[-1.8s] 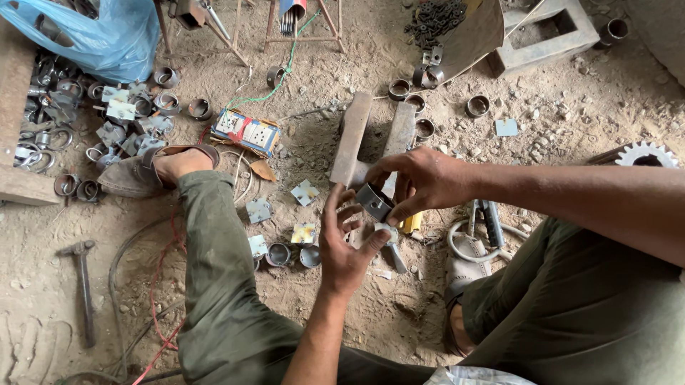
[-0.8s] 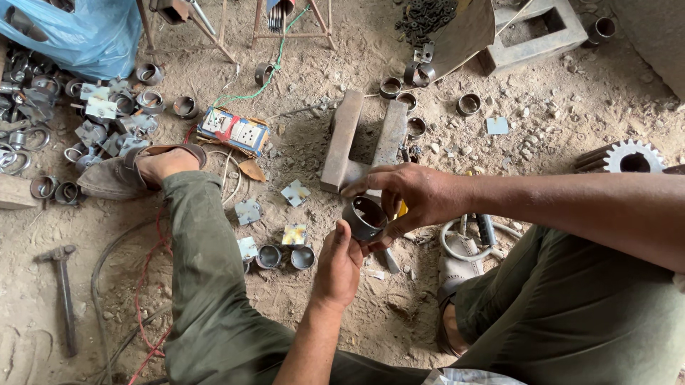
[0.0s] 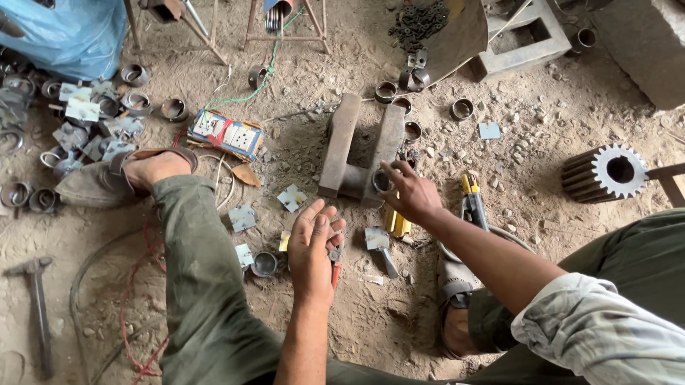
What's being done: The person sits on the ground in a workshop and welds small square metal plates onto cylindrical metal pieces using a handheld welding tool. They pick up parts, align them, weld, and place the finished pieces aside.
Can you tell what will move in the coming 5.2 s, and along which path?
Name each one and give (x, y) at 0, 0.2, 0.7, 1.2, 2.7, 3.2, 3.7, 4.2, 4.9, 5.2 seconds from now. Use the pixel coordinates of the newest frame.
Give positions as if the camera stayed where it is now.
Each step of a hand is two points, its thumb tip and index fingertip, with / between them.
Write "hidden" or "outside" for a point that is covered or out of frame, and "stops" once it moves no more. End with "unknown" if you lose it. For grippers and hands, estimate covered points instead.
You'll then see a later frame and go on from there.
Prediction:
short steel pipe ring: (383, 181) (390, 156) (392, 186) (360, 215) (411, 206) (416, 183) (417, 161) (429, 146) (389, 158) (388, 179)
left hand: (320, 216)/(320, 202) (322, 214)/(321, 200) (314, 209)/(314, 197) (304, 218)/(303, 209) (313, 214)/(313, 207) (329, 210)/(327, 203) (311, 202)/(307, 192) (300, 193)/(293, 182) (314, 199)/(310, 186) (316, 204)/(314, 192)
right hand: (382, 194)/(381, 162) (384, 171)/(391, 140) (378, 198)/(398, 172) (345, 230)/(369, 199) (414, 196)/(408, 209) (426, 178)/(428, 185) (420, 156)/(419, 157) (433, 156)/(434, 136) (383, 176)/(389, 144) (386, 187)/(383, 163)

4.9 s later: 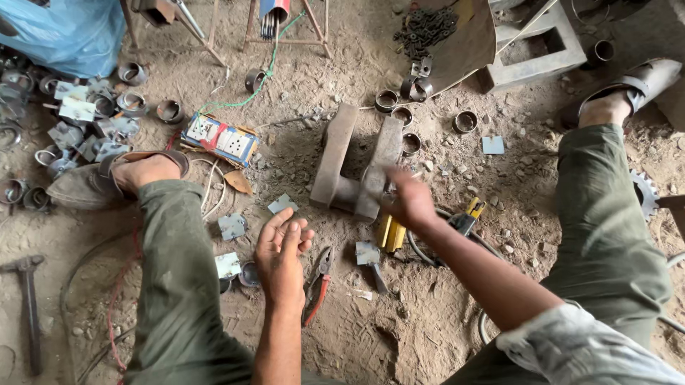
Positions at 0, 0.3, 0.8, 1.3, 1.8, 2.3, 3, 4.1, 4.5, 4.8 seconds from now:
short steel pipe ring: (376, 180) (374, 199) (390, 173) (392, 179) (387, 175) (370, 201) (391, 177) (372, 206) (378, 188) (378, 187)
left hand: (294, 224)/(291, 210) (295, 230)/(295, 216) (293, 232)/(293, 218) (299, 234)/(301, 221) (298, 237)/(300, 223) (298, 239)/(301, 226) (304, 239)/(308, 227) (312, 242)/(316, 230) stops
right hand: (369, 198)/(376, 165) (371, 208)/(370, 183) (391, 168)/(389, 157) (392, 170)/(390, 165) (381, 187)/(380, 166) (370, 207)/(362, 190) (393, 178)/(388, 166) (373, 213)/(372, 191) (374, 203)/(376, 173) (377, 207)/(381, 166)

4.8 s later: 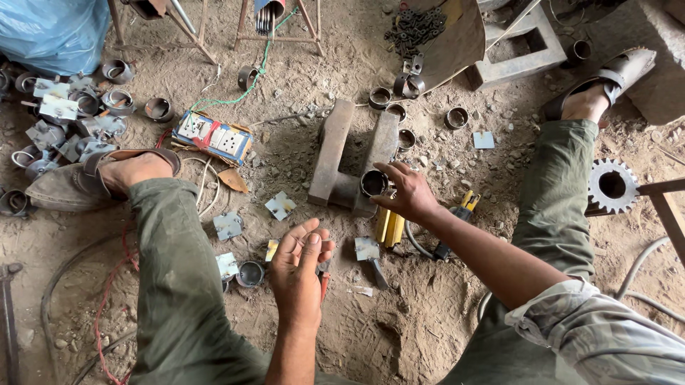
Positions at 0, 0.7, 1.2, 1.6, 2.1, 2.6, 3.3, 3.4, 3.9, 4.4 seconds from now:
left hand: (314, 236)/(316, 223) (316, 236)/(319, 224) (312, 217)/(315, 204) (315, 212)/(317, 200) (317, 218)/(318, 209) (317, 218)/(318, 209) (312, 222)/(313, 212) (312, 222)/(314, 213) (346, 290)/(335, 265) (339, 282)/(331, 262)
right hand: (372, 203)/(376, 162) (377, 204)/(373, 161) (408, 230)/(416, 185) (404, 267)/(396, 212) (419, 242)/(412, 217) (410, 248)/(406, 240) (428, 263)/(437, 267) (428, 263)/(436, 268) (431, 197)/(432, 203) (463, 143)/(477, 133)

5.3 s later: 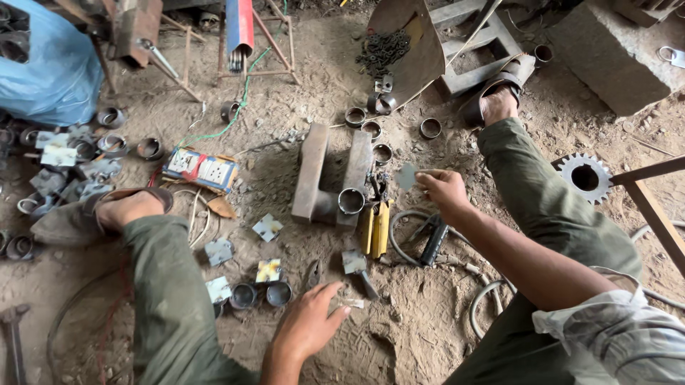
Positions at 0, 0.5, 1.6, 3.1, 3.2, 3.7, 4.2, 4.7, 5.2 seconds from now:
small square metal plate: (406, 176) (378, 174) (350, 246) (356, 278) (359, 260) (357, 202) stops
left hand: (346, 309)/(337, 282) (347, 317)/(335, 288) (336, 266)/(342, 259) (341, 281)/(334, 268) (334, 276)/(325, 262) (336, 274)/(329, 261) (338, 273)/(334, 264) stops
right hand: (419, 177)/(416, 175) (382, 169)/(387, 165) (370, 246)/(365, 227) (369, 294)/(357, 257) (368, 272)/(363, 237) (360, 221)/(367, 191) (361, 225)/(368, 195) stops

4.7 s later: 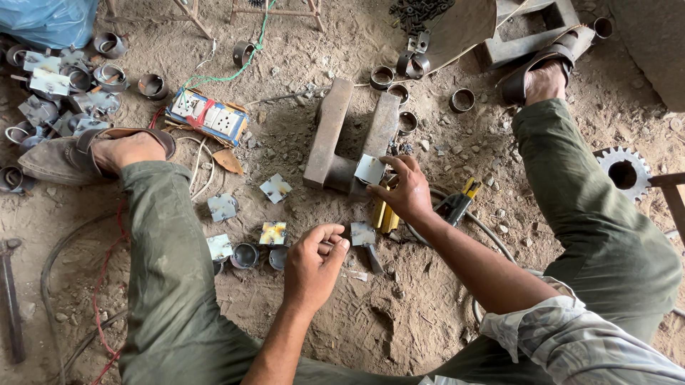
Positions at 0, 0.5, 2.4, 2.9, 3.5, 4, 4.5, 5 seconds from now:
right hand: (370, 191)/(383, 162) (371, 195)/(381, 163) (373, 197)/(382, 165) (372, 198)/(383, 166) (373, 201)/(385, 161) (390, 215)/(402, 215) (379, 228)/(392, 233) (380, 229)/(391, 233)

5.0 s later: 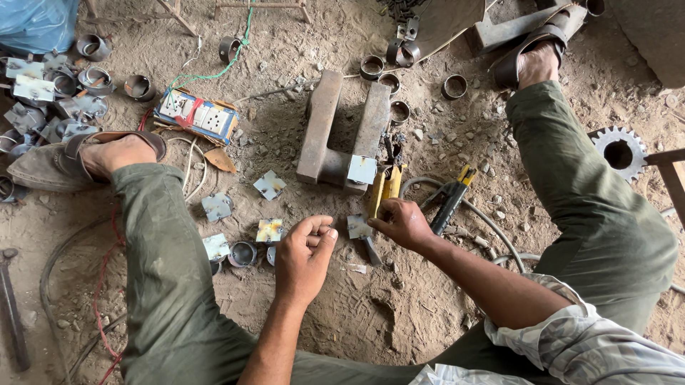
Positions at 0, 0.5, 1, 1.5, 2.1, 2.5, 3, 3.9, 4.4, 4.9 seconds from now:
small square metal plate: (362, 169) (362, 169) (369, 167) (421, 222) (419, 227) (418, 229) (411, 222) (398, 208) hidden hidden
left hand: (333, 232)/(329, 221) (260, 218)/(256, 206) (264, 221)/(257, 210) (275, 221)/(270, 209) (282, 221)/(276, 209) (284, 220)/(279, 210) stops
right hand: (373, 221)/(384, 224) (374, 194)/(383, 171) (380, 179)/(384, 157) (426, 217)/(429, 224) (428, 227)/(432, 232) (425, 225)/(436, 232) (412, 238)/(419, 244) (406, 211)/(409, 213) (406, 211)/(414, 219) (418, 230)/(423, 234)

